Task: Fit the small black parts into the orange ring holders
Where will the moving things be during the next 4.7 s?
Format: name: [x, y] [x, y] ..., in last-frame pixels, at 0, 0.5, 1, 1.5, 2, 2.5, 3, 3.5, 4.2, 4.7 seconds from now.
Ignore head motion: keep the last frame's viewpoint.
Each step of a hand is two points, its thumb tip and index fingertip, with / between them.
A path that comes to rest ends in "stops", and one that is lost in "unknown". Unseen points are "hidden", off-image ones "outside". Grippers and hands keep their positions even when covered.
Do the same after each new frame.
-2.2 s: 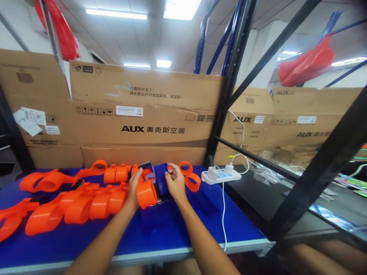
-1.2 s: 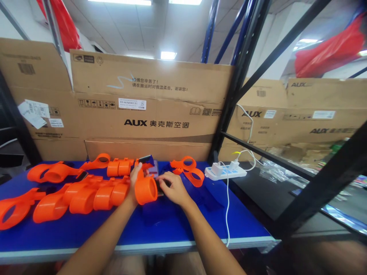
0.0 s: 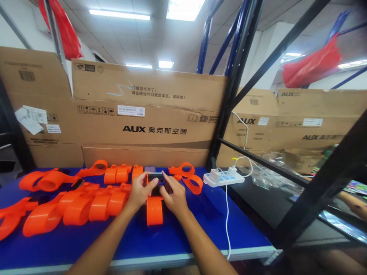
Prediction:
orange ring holder: [155, 207] [155, 208] [155, 209] [154, 207] [155, 208] [154, 209] [154, 210] [152, 209] [144, 202] [144, 197]
left hand: [159, 180]/[155, 178] [159, 180]/[155, 179] [157, 178]/[155, 180] [156, 173]/[156, 173] [158, 176]/[157, 176] [158, 176]/[157, 175] [157, 175]/[157, 177] [157, 175]/[156, 178] [145, 168]/[149, 174] [141, 167]/[146, 170]
right hand: [163, 184]/[161, 171] [163, 184]/[160, 170] [163, 183]/[160, 171] [164, 184]/[161, 170] [164, 186]/[161, 172] [164, 187]/[161, 172] [162, 184]/[162, 173] [162, 185]/[160, 174] [181, 170]/[176, 176] [175, 174]/[175, 173]

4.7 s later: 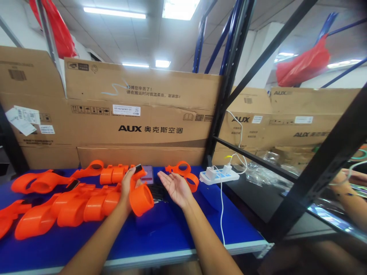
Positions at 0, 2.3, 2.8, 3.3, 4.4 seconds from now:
orange ring holder: [140, 196] [136, 195] [148, 209] [147, 208] hidden
left hand: [137, 166]/[142, 170] [136, 166]/[140, 167] [154, 180]/[155, 172] [152, 178]/[151, 170] unknown
right hand: [171, 172]/[171, 172] [153, 181]/[151, 183] [159, 175]/[158, 176] [160, 174]/[159, 175] [159, 180]/[159, 182]

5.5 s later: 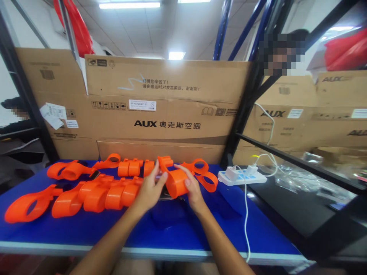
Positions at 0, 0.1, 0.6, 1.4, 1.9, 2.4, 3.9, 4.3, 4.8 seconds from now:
orange ring holder: [175, 181] [175, 178] [164, 179] [127, 199] stops
orange ring holder: [31, 205] [31, 205] [35, 203] [43, 198] [40, 182] [93, 181] [169, 198] [172, 203] [174, 203]
left hand: [165, 173]/[160, 159] [163, 184]/[161, 165] [50, 193]/[53, 180] [50, 196]/[57, 190] [49, 185]/[54, 173] [109, 186]/[115, 172] [167, 169]/[167, 168] stops
right hand: [185, 178]/[175, 167] [186, 176]/[177, 167] [177, 174]/[169, 166] [131, 194]/[131, 192] [136, 195]/[139, 192] [143, 184]/[142, 173] [176, 176]/[173, 177] [176, 178]/[174, 185] [177, 177]/[178, 188]

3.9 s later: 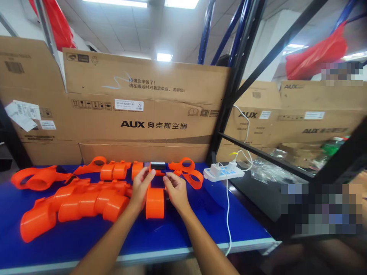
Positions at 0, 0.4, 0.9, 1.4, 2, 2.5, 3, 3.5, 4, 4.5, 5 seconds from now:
orange ring holder: [155, 200] [157, 203] [158, 203] [157, 198] [146, 190] [138, 184] [147, 191] [156, 198] [153, 203] [152, 203] [150, 201]
left hand: [155, 170]/[155, 169] [156, 171]/[154, 168] [156, 172]/[154, 168] [146, 167]/[148, 173] unknown
right hand: [164, 176]/[161, 178] [164, 178]/[162, 185] [165, 178]/[166, 188] [160, 179]/[162, 186] [160, 190]/[164, 194] [161, 202]/[162, 207] [168, 184]/[167, 189] [158, 172]/[159, 160] [160, 175]/[156, 163] [159, 175]/[156, 164] [161, 178]/[156, 166]

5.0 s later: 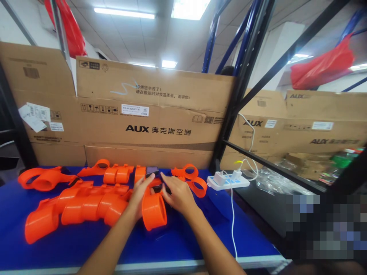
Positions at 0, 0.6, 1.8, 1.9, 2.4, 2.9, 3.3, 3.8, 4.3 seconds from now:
orange ring holder: [154, 209] [158, 210] [155, 216] [153, 215] [151, 211] [153, 212] [152, 212] [140, 205] hidden
left hand: [156, 173]/[155, 174] [159, 176]/[158, 177] [157, 177]/[158, 180] [154, 175]/[156, 182] [151, 173]/[153, 182] [153, 172]/[154, 182] [149, 172]/[151, 183] [132, 166]/[139, 174] unknown
right hand: [165, 184]/[159, 172] [164, 187]/[160, 172] [164, 185]/[160, 179] [168, 181]/[163, 181] [177, 170]/[176, 170] [175, 170]/[172, 170] [157, 180]/[151, 173] [167, 184]/[166, 181] [166, 182]/[164, 179]

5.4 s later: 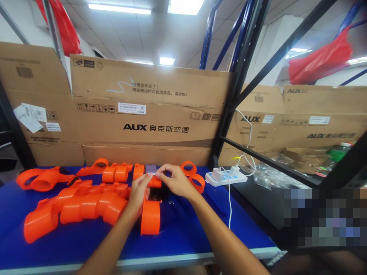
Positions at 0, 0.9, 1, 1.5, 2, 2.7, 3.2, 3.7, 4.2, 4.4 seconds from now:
orange ring holder: [150, 212] [139, 207] [131, 203] [133, 203] [149, 198] [166, 184] [159, 183] [155, 184] [121, 200] [116, 202]
thin metal strip: [153, 174] [169, 166] [172, 165] hidden hidden hidden hidden hidden hidden hidden
left hand: [152, 172]/[153, 181] [134, 168]/[140, 177] [125, 166]/[130, 173] [127, 168]/[131, 172] [132, 168]/[139, 179] [147, 172]/[152, 170] [80, 159]/[74, 151] [53, 175]/[44, 173] [52, 177]/[36, 177] [52, 174]/[37, 175]
right hand: [157, 173]/[157, 175] [174, 167]/[174, 170] [177, 166]/[177, 169] [155, 195]/[154, 197] [155, 210]/[152, 177] [165, 189]/[169, 170] [157, 184]/[161, 169] [153, 185]/[156, 171] [111, 211]/[125, 185] [105, 213]/[120, 185]

